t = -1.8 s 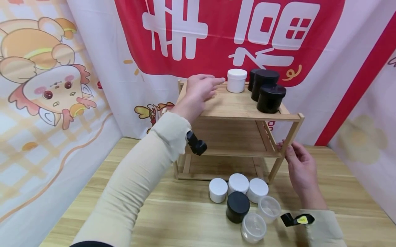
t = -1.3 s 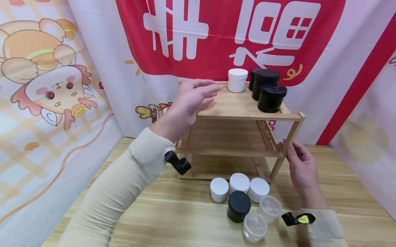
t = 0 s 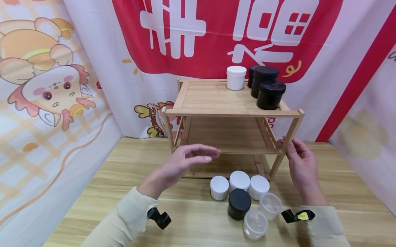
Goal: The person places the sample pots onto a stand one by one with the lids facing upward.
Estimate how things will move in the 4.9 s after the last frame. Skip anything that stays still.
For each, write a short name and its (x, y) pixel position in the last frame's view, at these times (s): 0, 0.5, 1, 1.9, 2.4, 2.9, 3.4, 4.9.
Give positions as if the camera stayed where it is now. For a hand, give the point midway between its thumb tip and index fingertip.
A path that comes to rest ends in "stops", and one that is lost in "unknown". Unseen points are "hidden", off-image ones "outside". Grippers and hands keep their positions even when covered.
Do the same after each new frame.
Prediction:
left hand: (211, 155) (204, 170) (208, 179) (212, 184) (211, 184) (212, 183) (213, 183) (215, 186)

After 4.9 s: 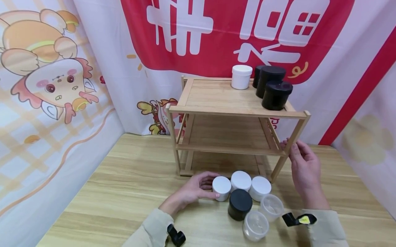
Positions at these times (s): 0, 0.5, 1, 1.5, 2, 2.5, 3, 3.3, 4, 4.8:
white lidded sample pot: (222, 189) (221, 188) (221, 187) (220, 183) (219, 181) (217, 178) (215, 176) (215, 174) (214, 165) (220, 156)
left hand: (217, 185) (216, 185) (216, 184) (215, 179) (214, 177) (213, 173) (210, 171) (209, 169) (209, 160) (214, 149)

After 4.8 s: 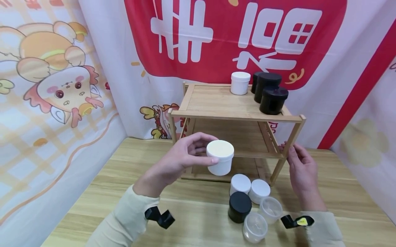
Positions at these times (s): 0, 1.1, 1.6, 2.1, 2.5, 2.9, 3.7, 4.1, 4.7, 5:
white lidded sample pot: (220, 157) (222, 154) (222, 155) (223, 154) (224, 151) (226, 138) (229, 112) (234, 104) (235, 100) (236, 97)
left hand: (214, 150) (216, 148) (215, 148) (217, 148) (218, 144) (219, 131) (224, 104) (229, 95) (229, 91) (231, 88)

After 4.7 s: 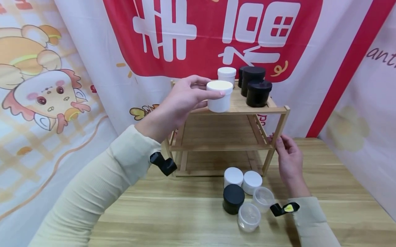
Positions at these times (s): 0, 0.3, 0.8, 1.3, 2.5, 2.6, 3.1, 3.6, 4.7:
white lidded sample pot: (219, 96) (221, 93) (222, 90) (225, 88) (228, 87) stops
left hand: (213, 87) (215, 85) (217, 82) (220, 80) (223, 82) (224, 82) (224, 81) (224, 81) (219, 78)

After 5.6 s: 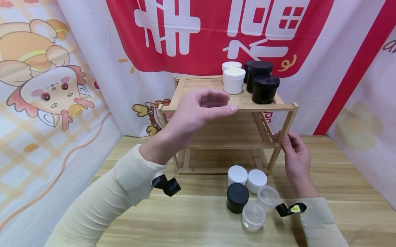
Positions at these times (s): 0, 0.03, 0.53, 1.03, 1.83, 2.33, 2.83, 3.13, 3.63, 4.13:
left hand: (228, 103) (228, 104) (224, 133) (221, 161) (224, 178) (227, 183) (228, 187) (229, 190) (231, 193) (231, 195)

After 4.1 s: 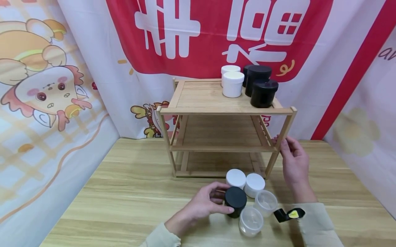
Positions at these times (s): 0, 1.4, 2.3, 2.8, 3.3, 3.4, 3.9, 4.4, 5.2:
black lidded sample pot: (235, 202) (235, 201) (234, 202) (232, 198) (229, 193) (228, 192) (226, 189) (222, 184) (213, 177)
left hand: (229, 198) (230, 198) (230, 199) (228, 194) (224, 189) (224, 187) (221, 184) (218, 180) (208, 172)

